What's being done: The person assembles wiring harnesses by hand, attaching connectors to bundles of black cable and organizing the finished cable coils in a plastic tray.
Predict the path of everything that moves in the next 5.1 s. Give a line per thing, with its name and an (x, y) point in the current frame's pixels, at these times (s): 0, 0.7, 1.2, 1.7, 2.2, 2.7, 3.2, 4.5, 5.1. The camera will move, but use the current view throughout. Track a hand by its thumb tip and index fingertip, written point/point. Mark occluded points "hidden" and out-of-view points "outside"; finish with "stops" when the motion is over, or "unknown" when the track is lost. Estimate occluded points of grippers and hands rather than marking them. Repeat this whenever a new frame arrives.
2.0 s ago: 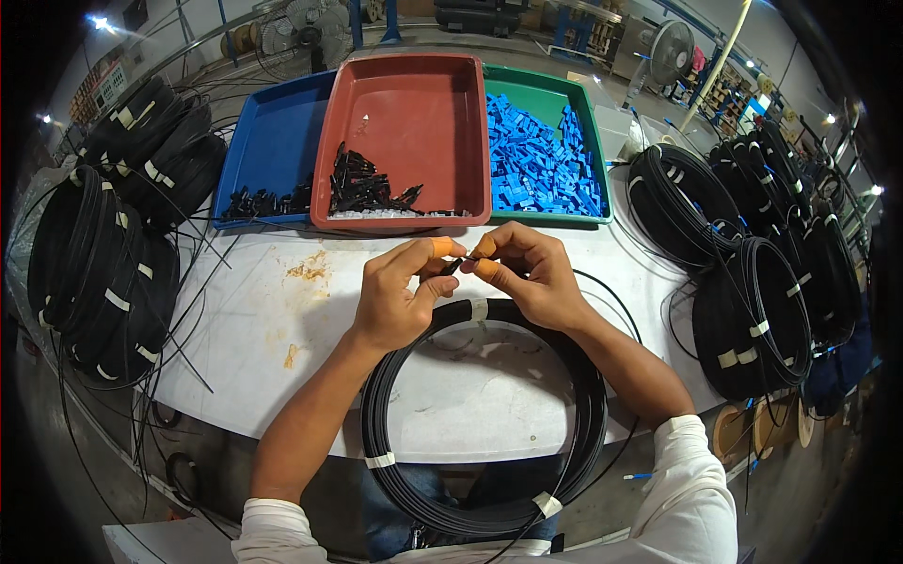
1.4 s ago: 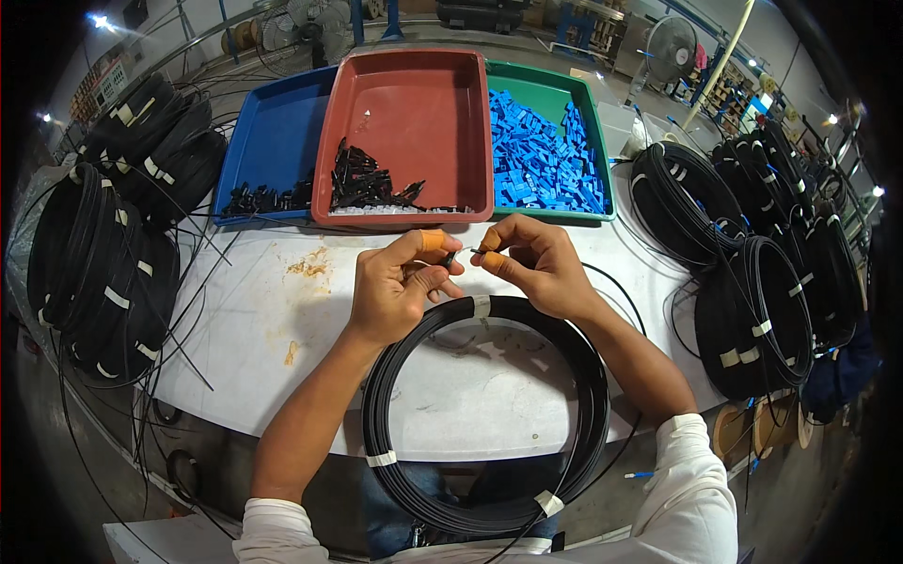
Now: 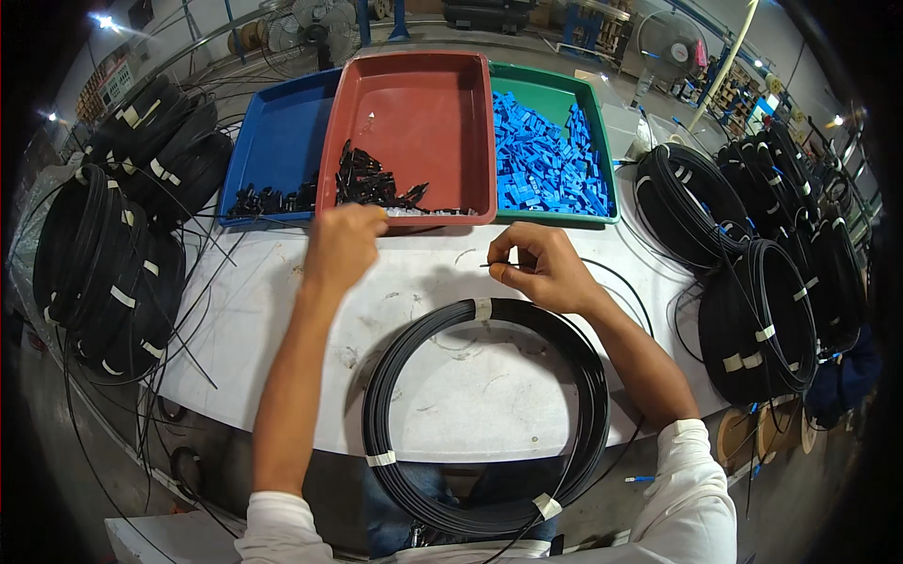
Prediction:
small black connector: hidden hidden (378, 175) (382, 173) (443, 220) (462, 237) (444, 235) (448, 255) (452, 257)
left hand: (382, 220)/(386, 217) (372, 193)/(383, 180) (369, 183)/(380, 163) (394, 174)/(387, 165) (436, 231)/(423, 225) (454, 242)/(453, 232) (447, 251)/(451, 220) (449, 263)/(452, 242) (447, 263)/(454, 244)

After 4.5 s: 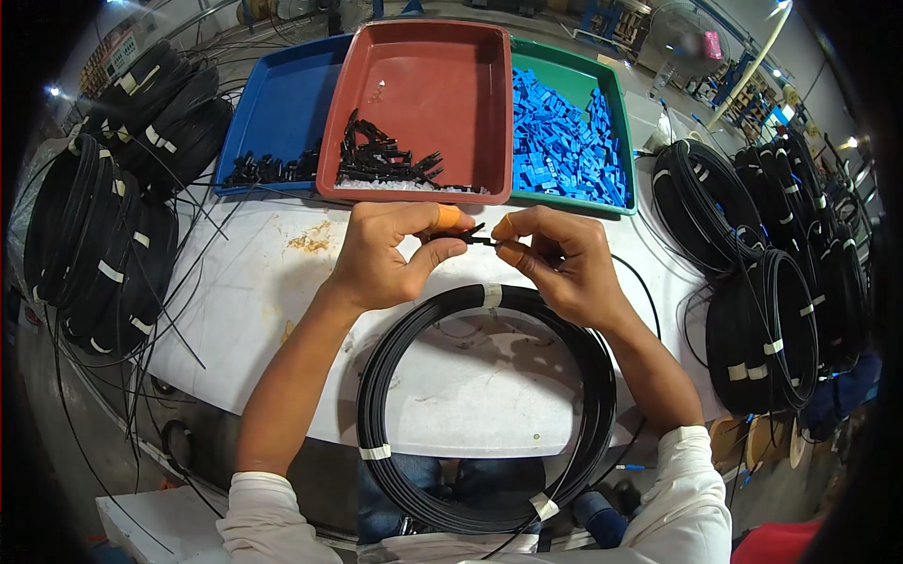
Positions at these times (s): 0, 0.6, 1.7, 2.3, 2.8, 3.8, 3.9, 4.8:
small black connector: (459, 235) (464, 238) (477, 256) (478, 259) (476, 255) (481, 261) stops
left hand: (459, 244)/(465, 222) (457, 244)/(467, 224) (469, 254)/(471, 248) (468, 255)/(468, 252) (463, 244)/(466, 249) (468, 251)/(477, 248) (470, 251)/(478, 251) (473, 256)/(483, 248)
right hand: (511, 252)/(507, 238) (504, 255)/(503, 239) (494, 270)/(501, 256) (494, 274)/(497, 258) (493, 275)/(497, 259) (508, 271)/(510, 276) (508, 272)/(510, 277) (511, 275)/(501, 270)

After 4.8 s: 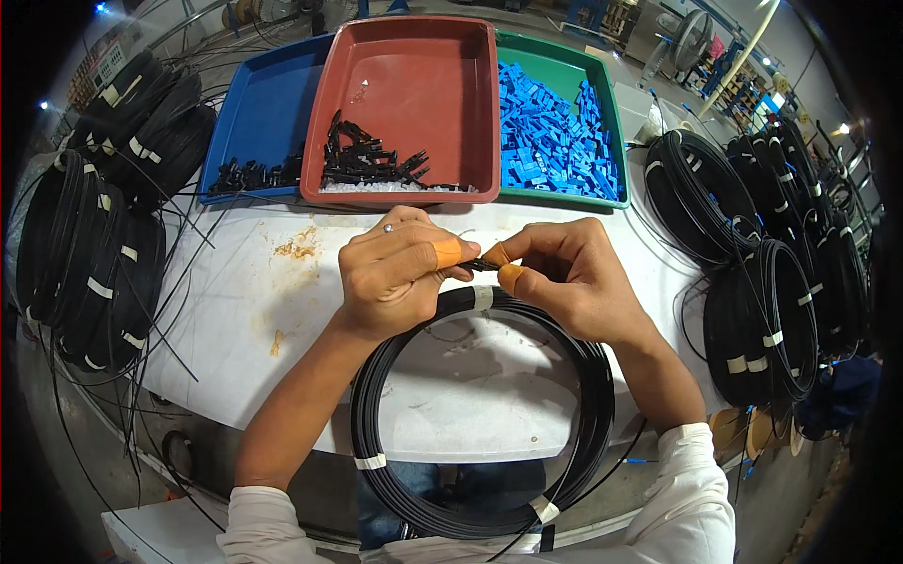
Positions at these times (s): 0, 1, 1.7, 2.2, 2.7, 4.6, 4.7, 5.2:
small black connector: (477, 264) (473, 274) (483, 280) (471, 277) (416, 231) (481, 245) (477, 252) (467, 241)
left hand: (462, 258)/(471, 250) (455, 262)/(463, 264) (461, 263)/(476, 273) (446, 262)/(464, 271) (438, 233)/(438, 221) (463, 251)/(469, 245) (449, 241)/(461, 247) (458, 241)/(458, 243)
right hand: (501, 277)/(491, 272) (487, 283)/(483, 290) (499, 287)/(497, 300) (493, 296)/(489, 283) (477, 233)/(484, 229) (503, 250)/(499, 241) (493, 256)/(488, 245) (489, 254)/(487, 244)

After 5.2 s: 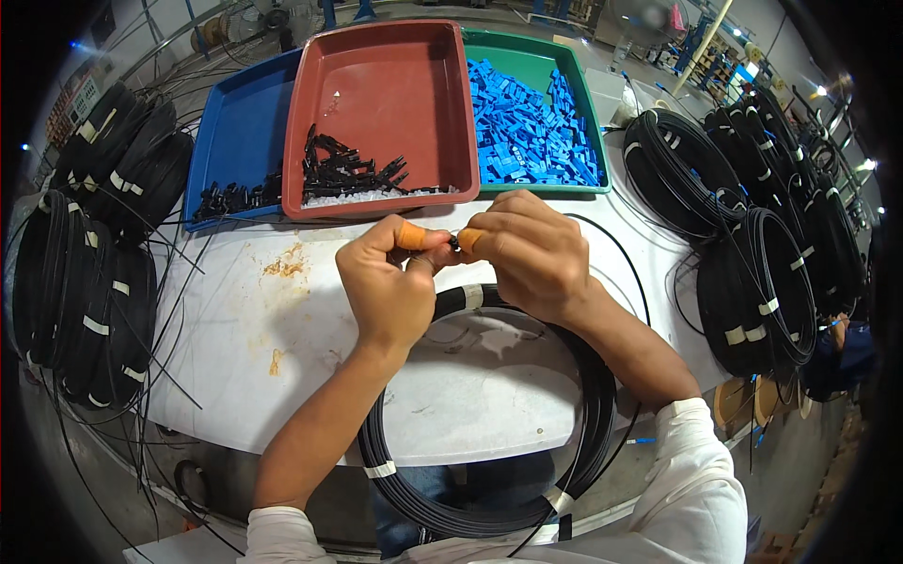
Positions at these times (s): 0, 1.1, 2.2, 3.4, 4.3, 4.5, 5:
small black connector: (451, 243) (457, 249) (460, 261) (467, 272) (447, 247) (452, 254) (452, 258)
left hand: (442, 243)/(442, 245) (438, 254)/(434, 259) (424, 268)/(435, 275) (447, 270)/(444, 281) (440, 254)/(438, 251) (448, 260)/(446, 260) (428, 271)/(433, 264)
right hand: (474, 253)/(471, 243) (476, 259)/(465, 239) (487, 271)/(476, 248) (477, 281)/(465, 263) (475, 259)/(468, 244) (474, 274)/(470, 255) (488, 278)/(472, 261)

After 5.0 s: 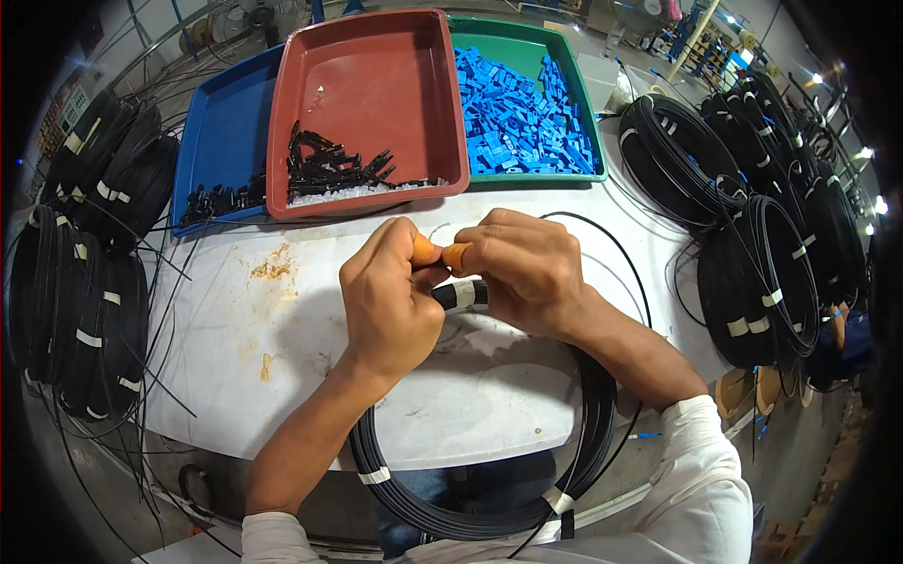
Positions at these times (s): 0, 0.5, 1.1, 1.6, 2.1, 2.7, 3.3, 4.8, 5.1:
small black connector: (440, 255) (427, 244) (447, 261) (429, 239) (435, 248) (447, 243) (439, 247) stops
left hand: (416, 268)/(421, 262) (418, 249)/(417, 238) (416, 273)/(424, 267) (425, 242)/(422, 242) (433, 254)/(431, 259) (395, 237)/(389, 202) (326, 188)/(324, 182) (328, 170)/(327, 169) (337, 185)/(336, 182)
right hand: (479, 274)/(461, 258) (462, 242)/(451, 235) (474, 268)/(464, 261) (463, 245)/(452, 232) (477, 249)/(453, 242) (473, 252)/(452, 234) (475, 253)/(448, 250) (470, 248)/(457, 232) (470, 250)/(457, 232)

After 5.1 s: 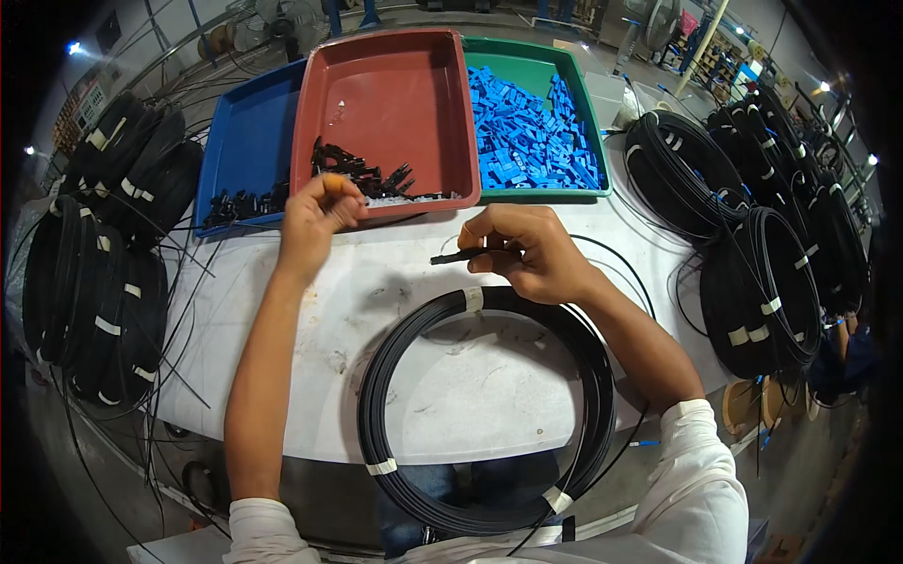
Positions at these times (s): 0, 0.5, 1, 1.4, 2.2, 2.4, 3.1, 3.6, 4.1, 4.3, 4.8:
small black connector: (453, 258) (445, 269) (442, 269) (439, 273) (441, 261) (438, 269) hidden hidden hidden hidden hidden
small clear plastic cap: (363, 203) (409, 270) (416, 274) (413, 276) (417, 266) (413, 272) hidden hidden hidden hidden hidden
left hand: (357, 195)/(356, 192) (394, 277)/(383, 263) (405, 285)/(391, 272) (406, 283)/(392, 268) (400, 276)/(379, 228) (407, 283)/(382, 233) (351, 274)/(363, 260) (526, 146)/(526, 140) (520, 151)/(527, 141) stops
right hand: (479, 259)/(467, 241) (466, 275)/(467, 261) (467, 274)/(468, 260) (473, 276)/(469, 265) (482, 259)/(481, 262) (482, 269)/(476, 270) (440, 330)/(433, 311) (434, 340)/(425, 317) (431, 337)/(426, 315) stops

